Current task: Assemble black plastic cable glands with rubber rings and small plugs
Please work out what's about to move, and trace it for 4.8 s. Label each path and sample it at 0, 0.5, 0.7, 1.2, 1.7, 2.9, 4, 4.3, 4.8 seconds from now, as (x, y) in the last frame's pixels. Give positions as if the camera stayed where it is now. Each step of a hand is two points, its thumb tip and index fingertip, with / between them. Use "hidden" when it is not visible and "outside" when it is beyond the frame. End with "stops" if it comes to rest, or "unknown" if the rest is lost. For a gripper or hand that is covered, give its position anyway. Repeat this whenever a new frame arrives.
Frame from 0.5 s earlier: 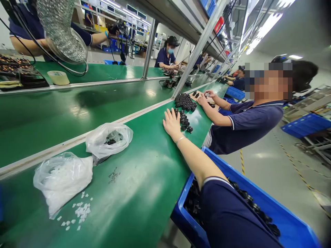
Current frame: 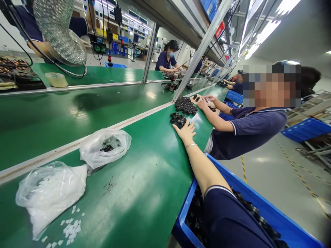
right hand: (175, 126)/(189, 120) (164, 142)/(171, 132) (132, 184)/(131, 176) (74, 229)/(77, 229) (80, 229)/(82, 231) (80, 238)/(80, 242) outside (112, 193)/(113, 189) outside

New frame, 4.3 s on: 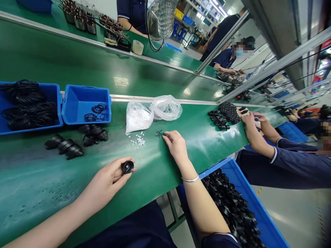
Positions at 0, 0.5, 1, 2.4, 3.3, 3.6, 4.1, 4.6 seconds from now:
black plastic cable gland: (127, 167) (128, 167) (125, 169) (126, 168) (127, 178) (144, 163) (208, 127) (208, 127)
black plastic cable gland: (89, 141) (89, 141) (89, 141) (89, 141) (89, 141) (89, 141) (104, 153) (119, 166)
left hand: (131, 175)/(132, 160) (130, 173)/(133, 160) (128, 174)/(132, 161) (125, 174)/(131, 159) (127, 172)/(135, 164) (126, 172)/(128, 154) (100, 148)/(95, 146) (126, 169)/(125, 158)
right hand: (165, 136)/(164, 135) (143, 159)/(140, 160) (132, 169)/(126, 168) (134, 178)/(125, 166) (128, 181)/(122, 168) (145, 168)/(146, 156) (165, 149)/(164, 145) (147, 142)/(146, 143)

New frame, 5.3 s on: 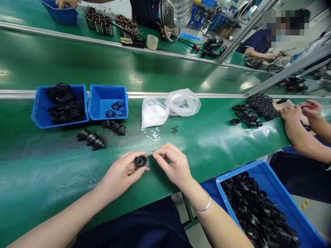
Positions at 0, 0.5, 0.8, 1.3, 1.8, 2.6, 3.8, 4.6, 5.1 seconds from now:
black plastic cable gland: (141, 162) (142, 163) (141, 163) (143, 164) (143, 164) (142, 164) (144, 169) (223, 127) hidden
right hand: (157, 154)/(155, 155) (146, 170)/(143, 169) (145, 169)/(139, 165) (177, 135)/(177, 135) (157, 156)/(156, 157) (150, 174)/(141, 162) (148, 177)/(144, 159) (218, 131)/(225, 128) (230, 121)/(234, 118)

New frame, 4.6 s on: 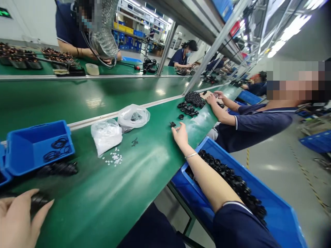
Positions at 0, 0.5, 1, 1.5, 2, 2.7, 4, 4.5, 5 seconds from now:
black plastic cable gland: hidden hidden (100, 196) (99, 191) (101, 190) (100, 188) (100, 190) stops
right hand: (171, 130)/(175, 125) (178, 118)/(180, 115) (160, 133)/(159, 130) (120, 151)/(119, 151) (121, 151)/(120, 152) (100, 195)/(95, 195) (137, 148)/(136, 148) (127, 160)/(127, 162) (100, 192)/(97, 194)

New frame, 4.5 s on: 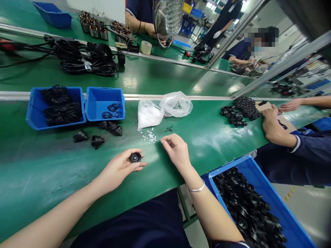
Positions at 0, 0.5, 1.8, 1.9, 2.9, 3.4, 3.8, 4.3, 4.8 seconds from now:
black plastic cable gland: (135, 158) (133, 159) (133, 157) (133, 157) (165, 146) hidden hidden hidden hidden
black plastic cable gland: (97, 141) (97, 141) (97, 141) (97, 141) (97, 141) (113, 151) (127, 159) (133, 160) (130, 160)
left hand: (140, 162)/(142, 153) (139, 165)/(142, 154) (137, 164)/(141, 153) (137, 164)/(141, 152) (135, 164)/(135, 142) unknown
right hand: (163, 142)/(162, 144) (138, 158)/(136, 159) (139, 169)/(130, 158) (140, 170)/(130, 158) (164, 150)/(167, 141) (186, 141)/(186, 136) (159, 142)/(158, 143) stops

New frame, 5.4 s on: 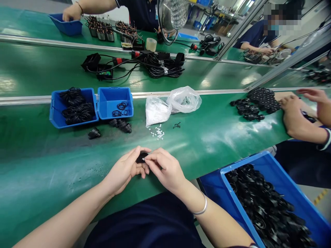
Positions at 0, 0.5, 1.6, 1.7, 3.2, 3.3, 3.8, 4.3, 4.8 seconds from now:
black plastic cable gland: (142, 157) (143, 154) (149, 157) (147, 156) (146, 159) (146, 158) (148, 159) (147, 160) (148, 164)
left hand: (141, 148)/(151, 151) (142, 151)/(148, 146) (146, 151)/(153, 150) (148, 154)/(152, 150) (149, 164)/(152, 154) (148, 165)/(152, 154) (147, 164)/(152, 154) (148, 159)/(153, 155) (147, 163)/(153, 148)
right hand: (151, 161)/(146, 161) (148, 157)/(144, 160) (176, 127)/(174, 129) (177, 129)/(176, 131) (154, 169)/(144, 158) (154, 169)/(144, 158) (154, 170)/(144, 158) (159, 164)/(153, 152) (153, 167)/(149, 155)

